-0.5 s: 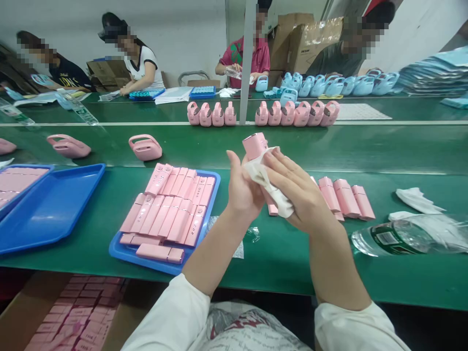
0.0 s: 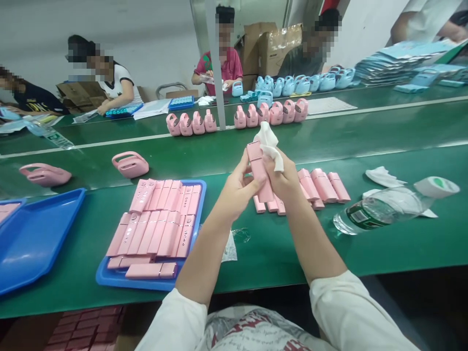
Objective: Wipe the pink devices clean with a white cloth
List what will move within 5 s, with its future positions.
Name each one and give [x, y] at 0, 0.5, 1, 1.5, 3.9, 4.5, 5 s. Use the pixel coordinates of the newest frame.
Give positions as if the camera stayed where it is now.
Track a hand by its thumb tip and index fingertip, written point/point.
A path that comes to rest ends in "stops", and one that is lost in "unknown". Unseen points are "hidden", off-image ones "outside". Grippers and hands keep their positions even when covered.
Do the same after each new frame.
white cloth: [270, 144] [330, 146] [318, 145] [307, 143] hidden hidden hidden
pink stick-shaped microphone: [257, 163] [266, 186] [257, 200] stops
pink speaker with handle: [132, 166] [132, 166] [132, 166] [139, 165] [220, 255] [230, 249] [240, 251]
left hand: [270, 173]/[253, 145] [270, 189]/[264, 176] [243, 165]/[231, 157] [147, 161]/[139, 157] [231, 267]/[227, 235] [240, 269]/[232, 235] [250, 279]/[232, 240]
right hand: [263, 157]/[251, 144] [349, 139]/[333, 144] unknown

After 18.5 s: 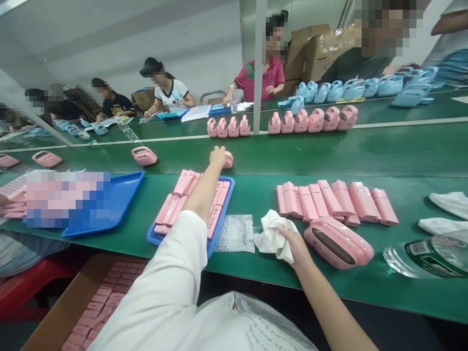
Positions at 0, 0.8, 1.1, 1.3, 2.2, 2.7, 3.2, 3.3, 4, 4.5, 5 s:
white cloth: [274, 235] [362, 260] [413, 236] [370, 166] [284, 151] [283, 204] [255, 225] [254, 229] [285, 221] [274, 217] [272, 217]
pink speaker with handle: [338, 243] [332, 240] [356, 213] [334, 158] [276, 151] [281, 166] stops
pink speaker with handle: [225, 159] [259, 216] [259, 216] [259, 216] [259, 216] [256, 228] [250, 223] [254, 219] [262, 229] [269, 242] [262, 238]
pink stick-shaped microphone: [290, 197] [287, 198] [295, 205] [290, 201] [264, 168] stops
left hand: [226, 155]/[225, 152] [289, 211]/[297, 197] [295, 219]/[304, 185] [287, 210]/[301, 178] [278, 188]/[272, 170] [250, 218]/[251, 203] [240, 209]/[248, 204] [241, 208]/[249, 204] [243, 216]/[252, 208] [263, 252]/[268, 231] [260, 244]/[263, 224]
right hand: [277, 225]/[275, 225] [347, 245]/[350, 246] [387, 213]/[391, 214] [357, 158]/[361, 155] [285, 153]/[282, 152] [285, 207]/[279, 206] [255, 239]/[247, 224] [254, 239]/[246, 224] [281, 216]/[275, 212] [279, 217]/[272, 217] [276, 220]/[268, 218]

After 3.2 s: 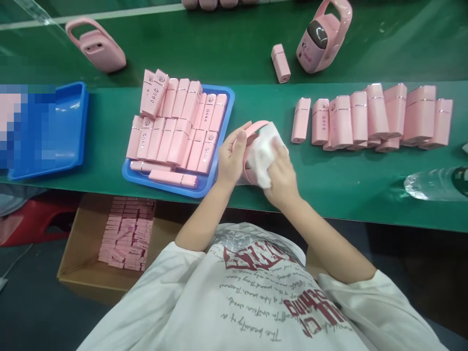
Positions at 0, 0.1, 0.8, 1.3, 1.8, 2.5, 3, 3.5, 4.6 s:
white cloth: [263, 154] [262, 159] [298, 148] [284, 144] [286, 142] [290, 136] [379, 32] outside outside
pink speaker with handle: [322, 39] [322, 39] [322, 39] [322, 39] [322, 39] [322, 39] [369, 19] outside outside
pink speaker with handle: [254, 153] [260, 147] [267, 160] [275, 174] [268, 170] [270, 167] [266, 172] [268, 172] [270, 172]
left hand: [243, 131]/[253, 124] [245, 130]/[254, 126] [249, 141]/[261, 130] [276, 187]/[290, 160] [272, 178]/[277, 152] [282, 182]/[279, 153] [252, 175]/[266, 159] [254, 171]/[267, 159] [272, 197]/[277, 159]
right hand: [261, 172]/[252, 154] [260, 172]/[249, 155] [297, 141]/[284, 138] [293, 143]/[280, 144] [294, 146]/[279, 146] [296, 139]/[277, 137] outside outside outside

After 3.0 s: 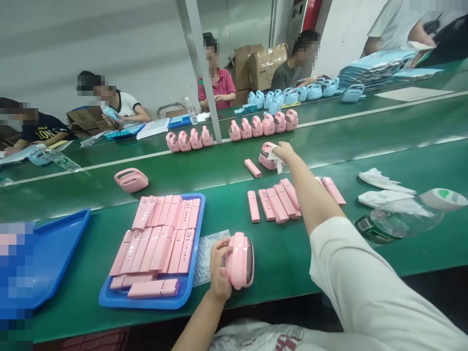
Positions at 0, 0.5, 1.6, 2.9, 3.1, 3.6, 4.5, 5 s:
white cloth: [276, 159] [283, 157] [292, 151] [237, 246] [248, 258] [272, 235] [257, 233] [265, 214]
pink speaker with handle: [268, 156] [270, 141] [280, 137] [308, 158] stops
pink speaker with handle: [239, 260] [240, 259] [240, 259] [220, 249] [231, 249] [246, 255] [246, 271] [228, 234]
left hand: [223, 270]/[234, 250] [225, 265]/[235, 250] [243, 290]/[240, 251] [213, 233]/[222, 232] [214, 234]/[226, 231] [228, 237]/[238, 234] [234, 236]/[241, 234] [220, 226]/[221, 217]
right hand: [273, 149]/[274, 145] [280, 150]/[279, 145] [291, 143]/[291, 148] [238, 262]/[227, 253] [244, 273]/[246, 264] [264, 226]/[250, 224] [255, 233]/[240, 235] [260, 219]/[264, 218]

